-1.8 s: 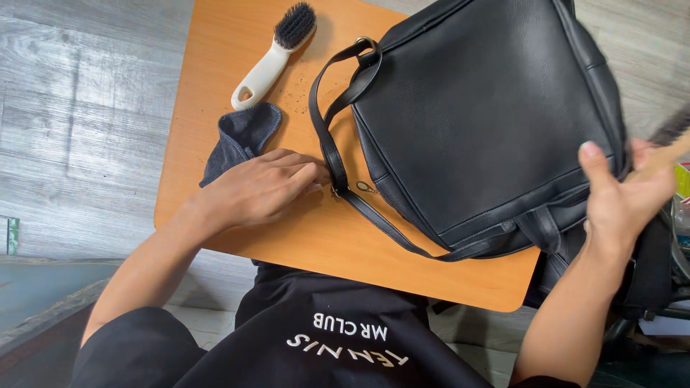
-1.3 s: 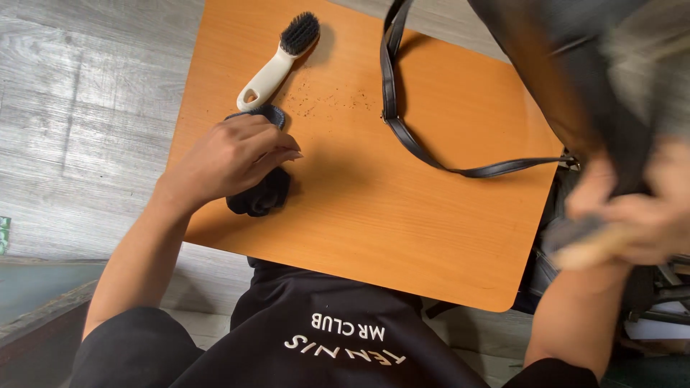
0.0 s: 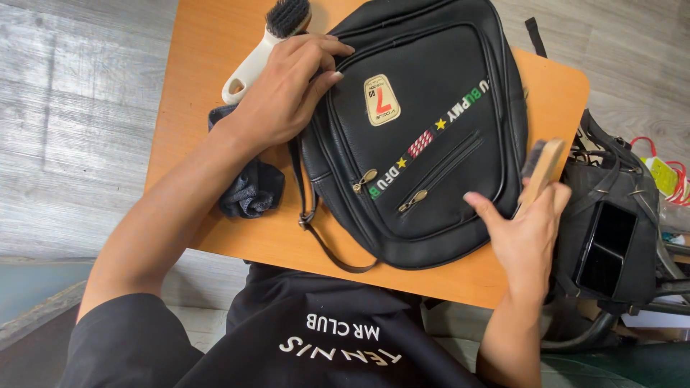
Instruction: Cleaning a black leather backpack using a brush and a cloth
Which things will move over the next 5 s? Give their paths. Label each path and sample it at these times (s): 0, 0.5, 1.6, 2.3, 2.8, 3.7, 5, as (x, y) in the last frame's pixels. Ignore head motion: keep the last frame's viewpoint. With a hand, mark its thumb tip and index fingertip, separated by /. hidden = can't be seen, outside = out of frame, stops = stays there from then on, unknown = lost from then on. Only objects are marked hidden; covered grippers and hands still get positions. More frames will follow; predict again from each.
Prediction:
small wooden brush: (538, 176) (445, 115) (423, 86) (423, 85) (382, 132) (458, 65) (425, 87)
left hand: (336, 70)/(328, 74) (341, 81)/(333, 85) (339, 81)/(334, 85) (341, 81)/(335, 86) (340, 81)/(334, 86) (334, 70)/(328, 66) (327, 66)/(332, 61)
right hand: (474, 196)/(528, 189) (444, 143)/(460, 128) (421, 110)/(419, 78) (425, 113)/(420, 82) (408, 134)/(390, 107) (450, 94)/(458, 58) (432, 107)/(430, 77)

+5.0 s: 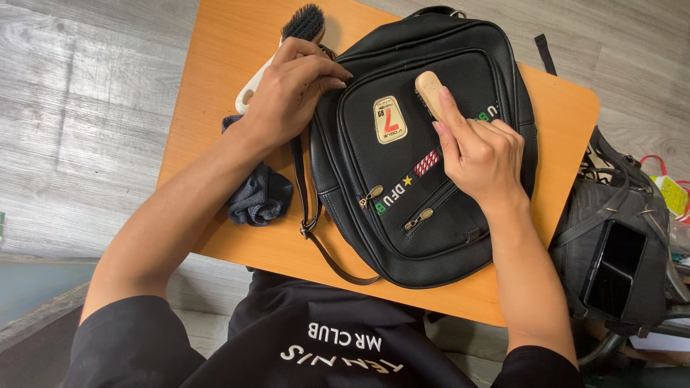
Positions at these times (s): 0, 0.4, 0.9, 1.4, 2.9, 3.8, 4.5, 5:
small wooden brush: (437, 101) (464, 82) (437, 84) (363, 123) (424, 98) (395, 164) (408, 178) (412, 191)
right hand: (443, 122)/(442, 92) (459, 109)/(467, 74) (433, 117)/(437, 78) (387, 137)/(372, 104) (423, 126)/(411, 89) (413, 175)/(390, 150) (418, 207)/(403, 178) (425, 216)/(409, 189)

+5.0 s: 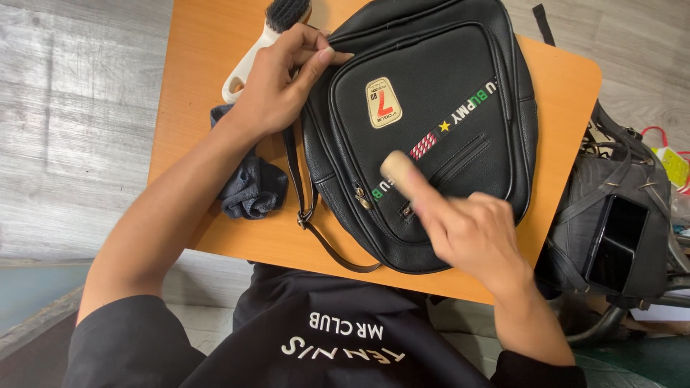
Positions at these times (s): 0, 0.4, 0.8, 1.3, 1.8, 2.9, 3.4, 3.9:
small wooden brush: (406, 177) (403, 165) (427, 136) (496, 62) (392, 98) (368, 145) (404, 162) (502, 78)
right hand: (421, 202)/(403, 175) (424, 190)/(405, 163) (443, 152)/(438, 119) (492, 97)/(488, 56) (416, 115)/(395, 81) (387, 171)/(371, 134) (446, 177)/(409, 151) (489, 118)/(482, 80)

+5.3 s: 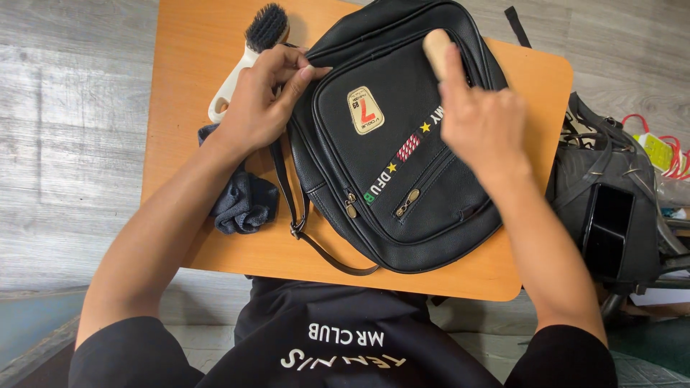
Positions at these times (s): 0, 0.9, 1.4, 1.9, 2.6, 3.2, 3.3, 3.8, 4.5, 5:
small wooden brush: (443, 60) (357, 98) (348, 134) (424, 115) (419, 143) (352, 152) (367, 174) (363, 175) (394, 133) (374, 99)
left hand: (309, 71)/(303, 72) (305, 73)/(303, 78) (311, 73)/(306, 77) (315, 79)/(311, 85) (318, 78)/(316, 83) stops
right hand: (439, 93)/(442, 51) (385, 132)/(358, 89) (376, 147)/(356, 110) (429, 146)/(408, 105) (418, 175)/(409, 140) (369, 182)/(353, 140) (387, 201)/(364, 157) (380, 203)/(362, 158) (416, 162)/(402, 117) (400, 132)/(365, 95)

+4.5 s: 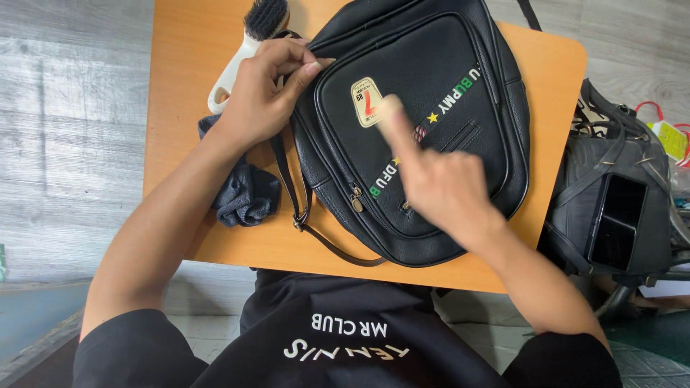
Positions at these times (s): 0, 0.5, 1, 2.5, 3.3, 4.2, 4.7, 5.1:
black leather backpack: (410, 126) (412, 130) (414, 126) (416, 124) (416, 126) (422, 124) (428, 124) (431, 124)
small wooden brush: (396, 123) (375, 88) (474, 24) (491, 106) (476, 141) (428, 201) (441, 211) (449, 207)
right hand: (418, 152)/(404, 106) (402, 122)/(366, 83) (457, 70)/(460, 17) (486, 148)/(468, 102) (483, 176)/(462, 144) (453, 225)/(430, 200) (472, 235)/(448, 200) (476, 229)/(460, 198)

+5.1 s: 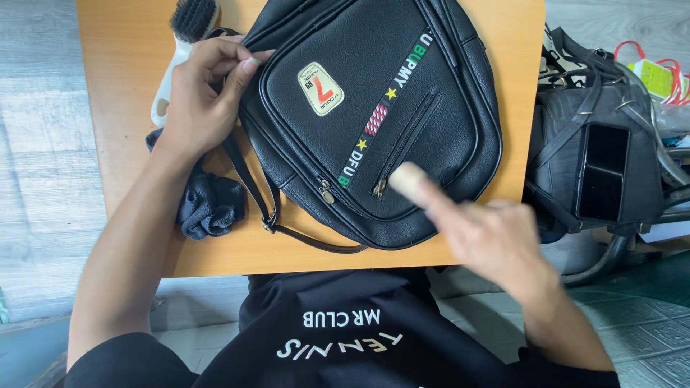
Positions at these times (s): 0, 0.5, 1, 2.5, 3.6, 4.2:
black leather backpack: (370, 108) (367, 108) (367, 108) (341, 95) stops
small wooden brush: (417, 188) (438, 155) (415, 124) (400, 242) (472, 112) (472, 112)
dark blue cloth: (209, 200) (209, 200) (209, 200) (209, 200) (148, 219) (451, 153)
left hand: (253, 62)/(247, 60) (252, 61)/(246, 62) (251, 63)/(245, 63) (159, 83)/(161, 92) (124, 242)/(144, 258) (270, 209)/(278, 210)
right hand: (449, 206)/(426, 177) (471, 168)/(447, 142) (450, 132)/(421, 105) (416, 249)/(442, 238) (499, 139)/(512, 120) (449, 164)/(456, 141)

